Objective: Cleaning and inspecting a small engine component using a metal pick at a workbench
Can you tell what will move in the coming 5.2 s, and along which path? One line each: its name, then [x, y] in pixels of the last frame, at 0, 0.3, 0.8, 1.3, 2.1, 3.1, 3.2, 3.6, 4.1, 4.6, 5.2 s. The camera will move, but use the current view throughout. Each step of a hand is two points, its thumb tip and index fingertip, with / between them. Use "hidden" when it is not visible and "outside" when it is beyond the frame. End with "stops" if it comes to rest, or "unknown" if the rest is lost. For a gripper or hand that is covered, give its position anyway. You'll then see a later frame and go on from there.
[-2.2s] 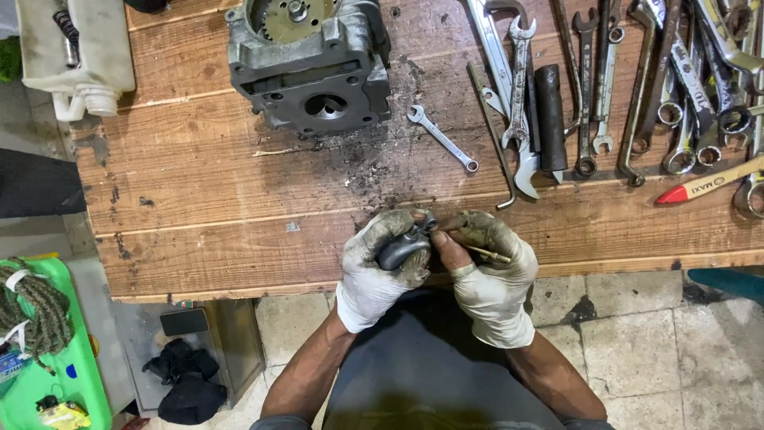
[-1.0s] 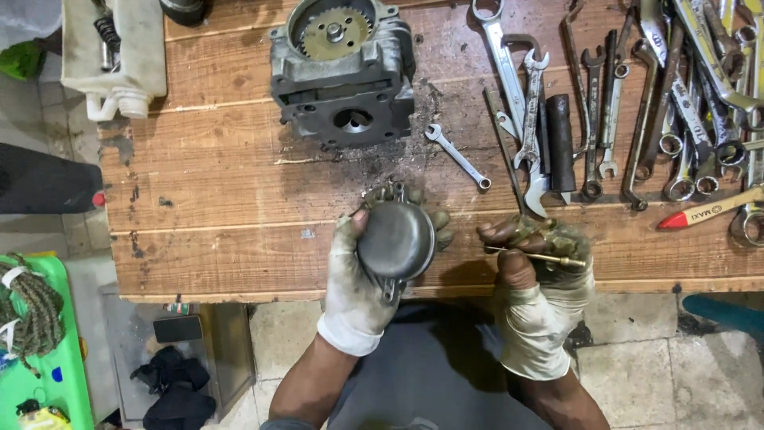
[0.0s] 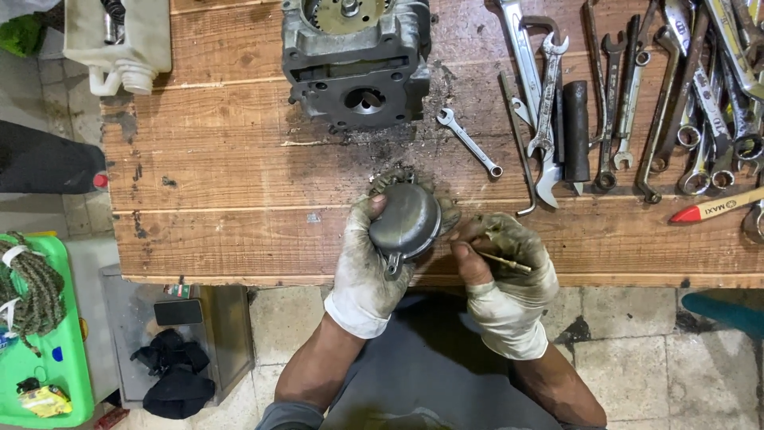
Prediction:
round gray metal engine cover: [405, 220] [410, 221] [412, 221] [416, 222] [423, 223] [425, 218] [424, 219] [427, 223] [429, 227] [400, 215] [409, 211]
thin brass-handled metal pick: [492, 257] [480, 261] [479, 261] [498, 245] [496, 259] [468, 274] [467, 277] [481, 273] [478, 271] [480, 258] [476, 240]
left hand: [398, 199]/[404, 194] [397, 196]/[403, 196] [394, 199]/[400, 201] [403, 189]/[414, 196] [391, 183]/[416, 181] [400, 197]/[412, 182] [406, 194]/[408, 172] [426, 202]/[414, 171] [434, 211]/[428, 182] [435, 213]/[380, 173] [436, 225]/[368, 191]
right hand: [452, 238]/[473, 241] [445, 252]/[466, 255] [442, 246]/[462, 248] [460, 226]/[479, 230] [452, 246]/[473, 248] [433, 257]/[450, 264] [431, 261]/[448, 268] [442, 259]/[458, 261] [440, 268]/[454, 267] [451, 245]/[468, 247] [456, 230]/[469, 234]

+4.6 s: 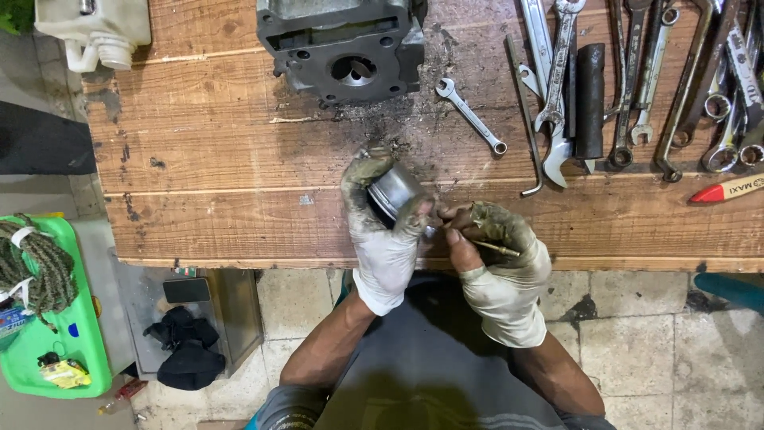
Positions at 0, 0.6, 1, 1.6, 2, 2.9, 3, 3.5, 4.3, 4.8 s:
round gray metal engine cover: [395, 197] [403, 194] [406, 196] [406, 190] [403, 191] [401, 193] [403, 193] [402, 193] [402, 188] [404, 214]
thin brass-handled metal pick: [480, 242] [477, 223] [501, 209] [500, 207] [491, 211] [502, 206] [500, 206] [502, 206] [507, 203] [512, 224]
left hand: [433, 195]/[373, 152] [432, 208]/[358, 172] [436, 209]/[387, 172] [434, 199]/[385, 166] [435, 206]/[384, 165] [434, 203]/[385, 168] [434, 203]/[385, 167] [441, 203]/[388, 165] [411, 198]/[371, 169] [382, 219]/[366, 190]
right hand: [449, 228]/[467, 230] [456, 212]/[470, 217] [467, 196]/[483, 197] [464, 193]/[481, 196] [453, 196]/[469, 201] [471, 190]/[484, 200] [464, 192]/[480, 199] [467, 189]/[477, 196] [471, 184]/[478, 194] [469, 202]/[494, 209]

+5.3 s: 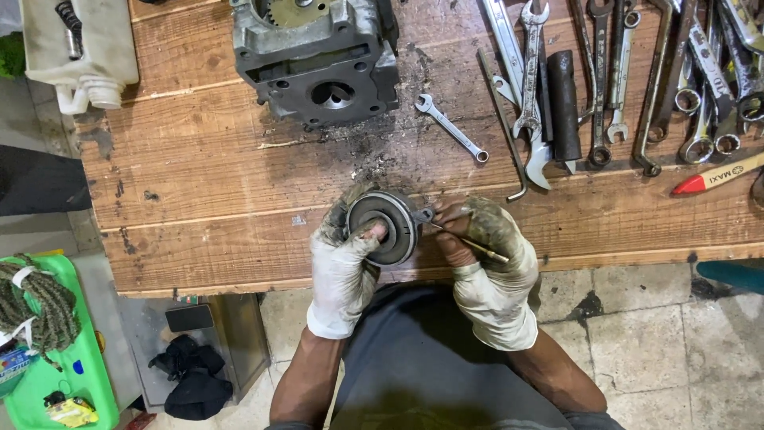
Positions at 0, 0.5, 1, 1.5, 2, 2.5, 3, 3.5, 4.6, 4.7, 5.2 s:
thin brass-handled metal pick: [469, 241] [451, 261] [458, 253] [456, 254] [460, 240] [460, 231] [506, 225] [449, 243] [453, 247] [457, 243] [465, 222]
left hand: [386, 220]/[360, 188] [377, 207]/[357, 185] [380, 208]/[369, 187] [387, 207]/[374, 185] [385, 214]/[372, 194] [387, 214]/[375, 192] [399, 239]/[354, 195] [395, 230]/[362, 211] [402, 231]/[380, 212] [404, 229]/[382, 209] [404, 231]/[386, 203]
right hand: [434, 228]/[449, 222] [422, 242]/[428, 243] [422, 247]/[429, 239] [422, 239]/[429, 241] [434, 232]/[437, 237] [440, 229]/[439, 235] [485, 214]/[495, 210] [421, 236]/[431, 229] [425, 235]/[423, 231] [428, 235]/[431, 227] [432, 217]/[446, 211]

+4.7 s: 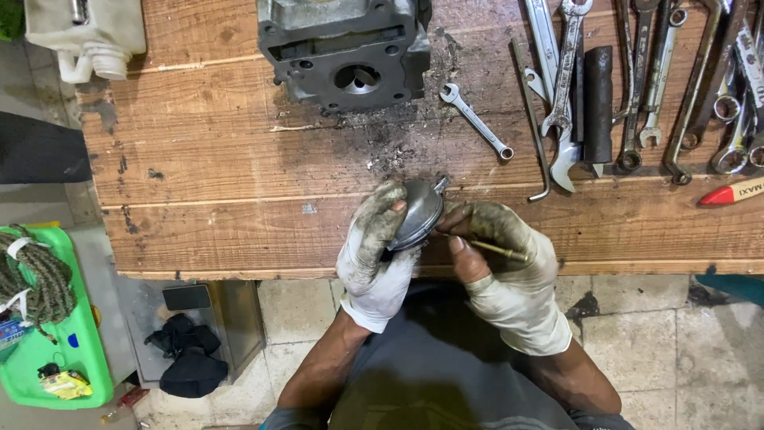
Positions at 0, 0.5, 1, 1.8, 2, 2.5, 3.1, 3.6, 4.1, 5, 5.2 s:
round gray metal engine cover: [413, 216] [415, 213] [413, 210] [418, 214] [418, 217] [425, 221] [430, 225] [415, 220] [435, 232] stops
thin brass-handled metal pick: [481, 245] [493, 224] [491, 208] [468, 216] [466, 201] [472, 195] [466, 197] [481, 243] [481, 261] [477, 260] [471, 262]
left hand: [424, 228]/[404, 205] [426, 230]/[408, 199] [420, 228]/[406, 197] [426, 226]/[418, 201] [424, 227]/[421, 205] [438, 227]/[430, 209] [445, 228]/[435, 215] [434, 232]/[409, 202] [451, 249]/[441, 215] [448, 243]/[438, 215] [445, 239]/[437, 212]
right hand: [450, 236]/[454, 227] [458, 218]/[473, 212] [442, 220]/[457, 207] [454, 221]/[455, 212] [445, 205]/[450, 200] [441, 208]/[450, 203] [438, 209]/[444, 200] [467, 244]/[479, 235] [468, 247]/[473, 249] [466, 252]/[471, 254] [461, 265]/[465, 264]

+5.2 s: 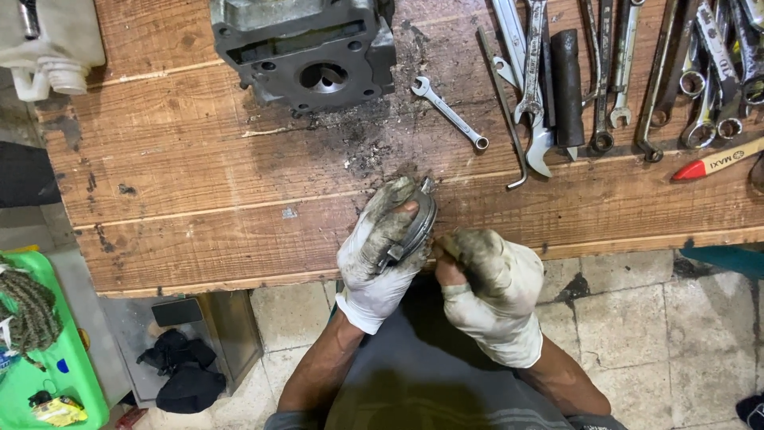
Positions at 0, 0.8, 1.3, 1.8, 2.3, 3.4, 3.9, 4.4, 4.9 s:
thin brass-handled metal pick: [451, 256] [442, 269] [441, 268] [462, 244] [460, 253] [445, 269] [443, 266] [446, 267] [452, 257]
left hand: [424, 234]/[413, 208] [422, 245]/[408, 211] [421, 237]/[411, 211] [426, 239]/[406, 208] [428, 238]/[405, 212] [422, 244]/[399, 215] [423, 244]/[398, 215] stops
right hand: [441, 260]/[445, 258] [438, 269]/[450, 246] [439, 273]/[435, 268] [450, 239]/[452, 240] [457, 247]/[451, 243] [443, 265]/[438, 257] [440, 260]/[440, 256] [438, 263]/[443, 252] [453, 257]/[445, 253]

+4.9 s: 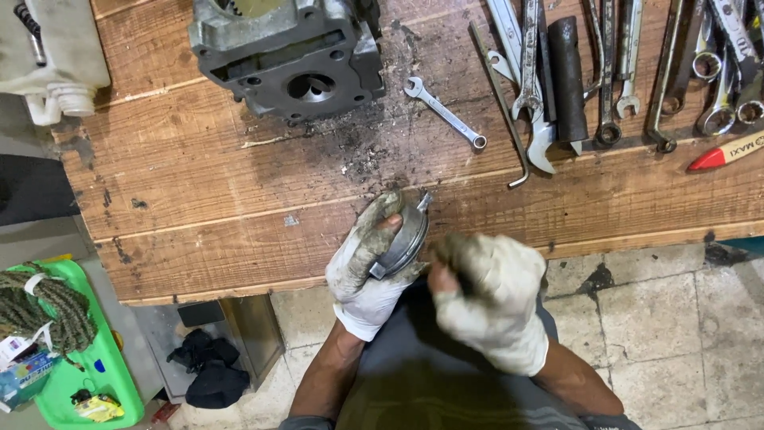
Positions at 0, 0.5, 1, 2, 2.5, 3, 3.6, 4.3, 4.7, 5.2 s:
round gray metal engine cover: [400, 236] [398, 236] [398, 237] [401, 238] [399, 239] [386, 243] [390, 229] [388, 227] stops
thin brass-handled metal pick: [446, 262] [429, 274] [439, 264] [465, 216] [462, 228] [452, 248] [436, 247] [414, 263] [425, 245] [410, 269]
left hand: [422, 253]/[396, 223] [415, 239]/[399, 216] [419, 247]/[394, 220] [426, 251]/[399, 219] [422, 247]/[392, 221] [404, 233]/[384, 207] [402, 222]/[396, 199] [400, 218]/[383, 198] [394, 213]/[391, 198] [392, 212]/[388, 197]
right hand: [447, 262]/[439, 257] [419, 273]/[422, 270] [426, 260]/[432, 264] [467, 212]/[460, 211] [413, 234]/[440, 201] [438, 248]/[434, 237] [416, 243]/[420, 242] [409, 261]/[412, 246] [409, 245]/[420, 240] [398, 263]/[398, 259]

